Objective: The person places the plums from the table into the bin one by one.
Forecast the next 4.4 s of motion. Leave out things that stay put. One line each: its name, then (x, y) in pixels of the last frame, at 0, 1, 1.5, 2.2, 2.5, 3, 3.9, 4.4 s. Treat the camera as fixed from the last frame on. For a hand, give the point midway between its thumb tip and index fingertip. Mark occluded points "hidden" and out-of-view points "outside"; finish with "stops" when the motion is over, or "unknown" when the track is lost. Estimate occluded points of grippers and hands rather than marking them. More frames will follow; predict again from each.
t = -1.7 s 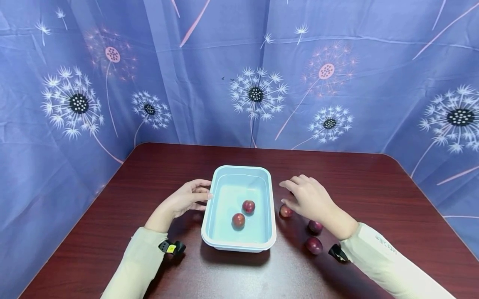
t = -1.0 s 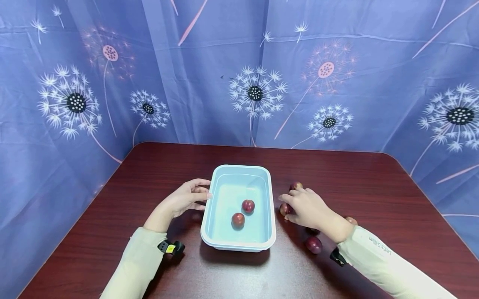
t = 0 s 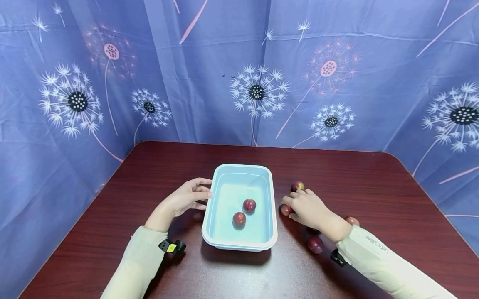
red plum: (286, 210) (292, 194) (288, 190) (275, 190) (267, 195) (261, 204) (254, 217) (254, 221)
right hand: (291, 212) (294, 194) (290, 189) (278, 189) (271, 194) (263, 204) (257, 220) (257, 225)

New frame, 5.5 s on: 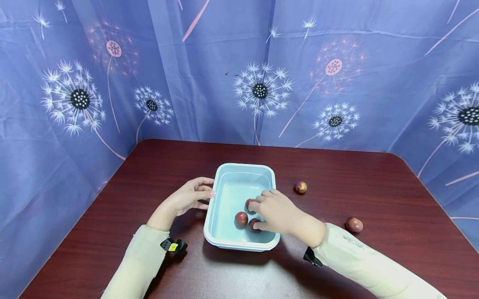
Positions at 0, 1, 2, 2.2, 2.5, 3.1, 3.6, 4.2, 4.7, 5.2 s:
dark purple plum: (317, 246) (317, 246) (317, 246) (317, 246) (317, 246) (318, 242) (317, 242) (314, 226) (308, 212) (300, 198)
right hand: (257, 219) (275, 214) (298, 235) (303, 241) (309, 243) (319, 245) (320, 246) (317, 230) (311, 215) (301, 200)

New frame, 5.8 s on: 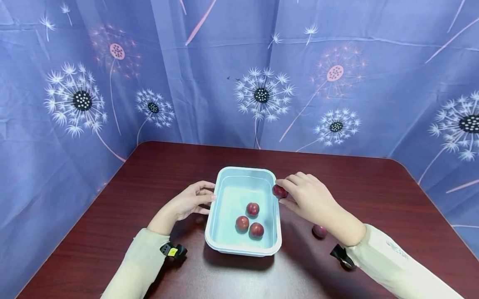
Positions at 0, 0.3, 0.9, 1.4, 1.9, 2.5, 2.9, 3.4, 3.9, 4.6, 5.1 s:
dark purple plum: (280, 191) (269, 189) (250, 191) (242, 196) (240, 199) (235, 201) stops
right hand: (282, 192) (270, 190) (251, 192) (243, 199) (242, 202) (240, 205) (241, 202) (244, 198) (254, 202) (280, 212) (303, 221)

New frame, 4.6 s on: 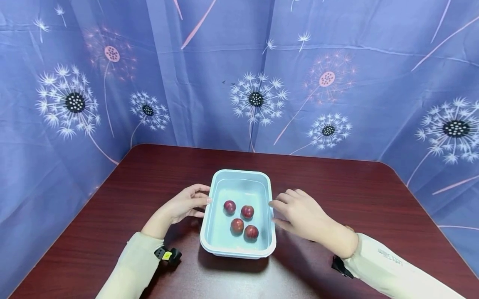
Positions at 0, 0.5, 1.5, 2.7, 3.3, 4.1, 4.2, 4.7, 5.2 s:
red and yellow plum: (343, 263) (343, 263) (343, 263) (342, 257) (341, 256) (335, 245) (334, 244) (330, 234) (321, 216)
right hand: (275, 214) (297, 222) (322, 250) (348, 260) (345, 262) (340, 252) (339, 251) (333, 242) (324, 225)

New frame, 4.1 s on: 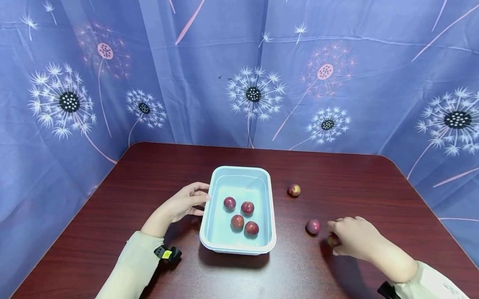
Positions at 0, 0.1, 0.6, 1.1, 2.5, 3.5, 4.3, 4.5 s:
red and yellow plum: (334, 241) (333, 240) (329, 230) (320, 213) (289, 190) (269, 184) (254, 185) (251, 187)
right hand: (340, 247) (338, 246) (332, 237) (323, 221) (289, 193) (271, 186) (255, 188) (251, 190)

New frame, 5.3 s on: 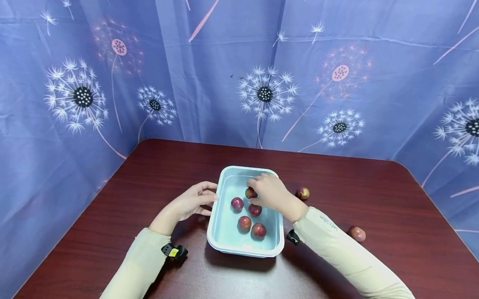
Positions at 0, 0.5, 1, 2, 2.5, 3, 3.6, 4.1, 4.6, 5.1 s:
red and yellow plum: (251, 193) (251, 194) (244, 194) (235, 190) stops
right hand: (253, 197) (251, 197) (250, 196) (251, 190) (263, 189) (278, 188) (296, 192) (310, 196) (323, 202) (333, 210)

